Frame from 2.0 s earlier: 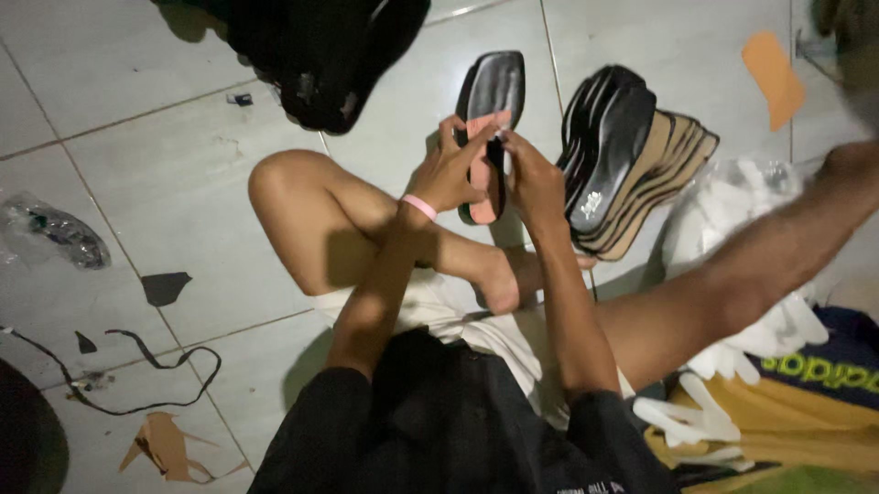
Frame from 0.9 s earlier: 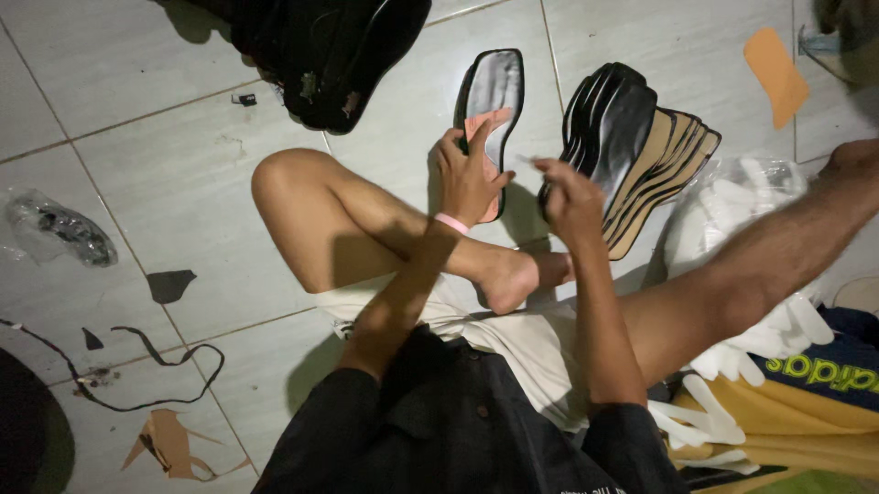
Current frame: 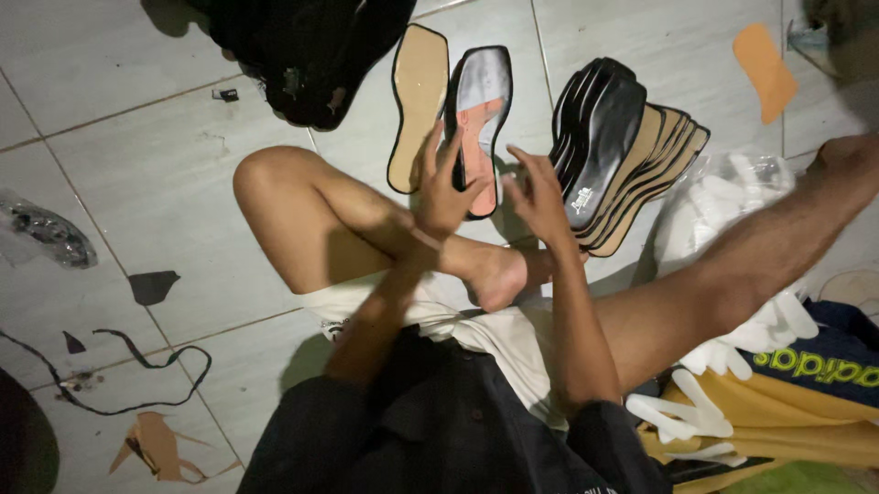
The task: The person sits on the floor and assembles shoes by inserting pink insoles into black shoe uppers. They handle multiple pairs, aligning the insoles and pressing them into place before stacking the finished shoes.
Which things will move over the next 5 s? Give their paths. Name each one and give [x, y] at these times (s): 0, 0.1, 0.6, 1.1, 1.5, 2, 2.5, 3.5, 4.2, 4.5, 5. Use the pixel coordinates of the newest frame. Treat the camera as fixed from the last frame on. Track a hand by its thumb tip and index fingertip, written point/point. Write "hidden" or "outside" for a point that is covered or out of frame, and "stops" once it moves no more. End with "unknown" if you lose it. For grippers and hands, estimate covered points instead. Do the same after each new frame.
pink insole template: [477, 155] [476, 156] [475, 159] [479, 159] [475, 158] [476, 158] [398, 99] [473, 158] stops
thin marking tool: [514, 169] [515, 166] [520, 152] [526, 137] [491, 138] [509, 169] [543, 147] hidden hidden [523, 139] [482, 146]
black insole with tan underside: [481, 126] [481, 126] [481, 126] [481, 126] [481, 126] [481, 128] [402, 76] [390, 96] stops
left hand: [491, 181]/[463, 129] [474, 216]/[469, 147] [465, 223]/[470, 160] [476, 199]/[476, 144] [475, 196]/[483, 125] [489, 193]/[481, 126] [408, 141]/[391, 100] [460, 222]/[466, 153] [465, 210]/[464, 168] [470, 194]/[473, 136] [464, 192]/[476, 125]
right hand: [509, 178]/[512, 154] [487, 200]/[496, 151] [478, 210]/[487, 155] [540, 139]/[530, 134] [510, 154]/[503, 134] [524, 188]/[515, 173] [582, 155]/[565, 150] [478, 202]/[484, 154] [487, 184]/[513, 139] [533, 138]/[527, 133] [494, 164]/[485, 139]

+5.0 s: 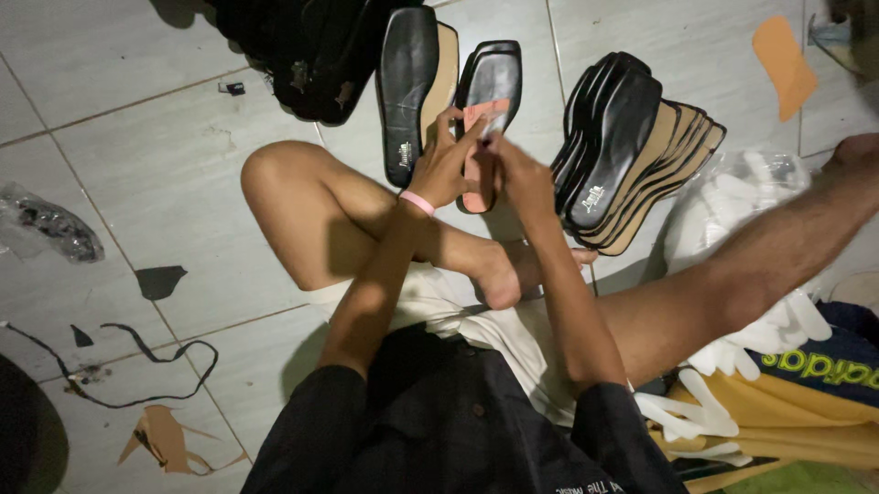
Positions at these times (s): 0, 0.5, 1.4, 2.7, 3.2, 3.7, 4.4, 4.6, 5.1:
pink insole template: [477, 154] [472, 136] [482, 134] [473, 154] [473, 154] [475, 153] [475, 156] [477, 153] [427, 118]
thin marking tool: [490, 141] [538, 144] [538, 151] hidden hidden [542, 133] [496, 128] [511, 162] [541, 143]
black insole with tan underside: hidden hidden [487, 120] [487, 120] [487, 120] [487, 120] [487, 120] [487, 123] [433, 87]
left hand: [471, 188]/[484, 120] [489, 150]/[465, 117] [498, 163]/[479, 120] [459, 206]/[474, 153] [456, 199]/[472, 151] [472, 183]/[474, 129] [476, 184]/[485, 106] [485, 188]/[476, 111] [450, 146]/[423, 104]
right hand: [502, 160]/[494, 134] [565, 153]/[554, 146] [565, 153]/[552, 152] [483, 195]/[482, 150] [481, 194]/[482, 147] [538, 145]/[543, 130] [506, 155]/[496, 129] [525, 180]/[516, 163] [575, 148]/[559, 145]

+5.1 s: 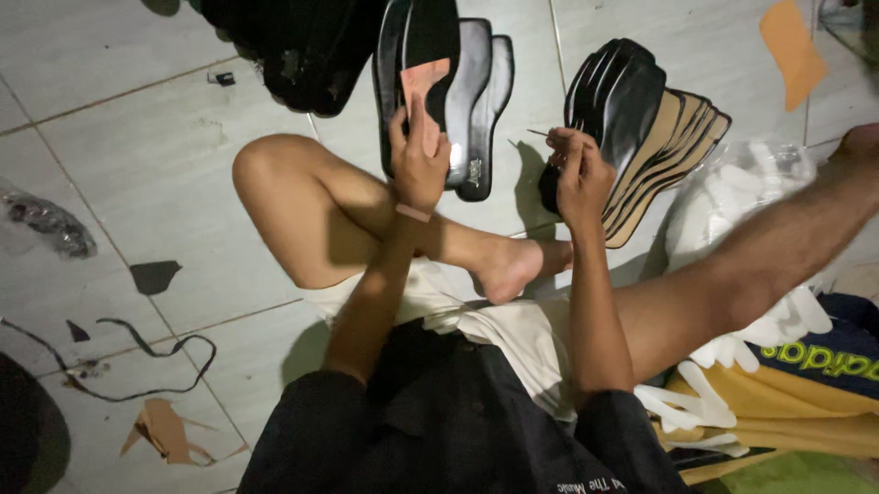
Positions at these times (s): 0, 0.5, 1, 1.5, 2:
pink insole template: [423, 107] [411, 100] [456, 101] [395, 68] [473, 144]
thin marking tool: [540, 133] [543, 137] [505, 153] [490, 164] hidden
black insole with tan underside: [467, 99] [467, 99] [473, 84] [408, 57] [408, 72]
left hand: [447, 136]/[419, 92] [438, 139]/[409, 94] [469, 135]/[457, 97] [424, 108]/[406, 70] [463, 196]/[464, 120]
right hand: [575, 138]/[559, 134] [580, 137]/[563, 135] [505, 148]/[501, 148] [487, 170]/[494, 153] [487, 182]/[497, 139]

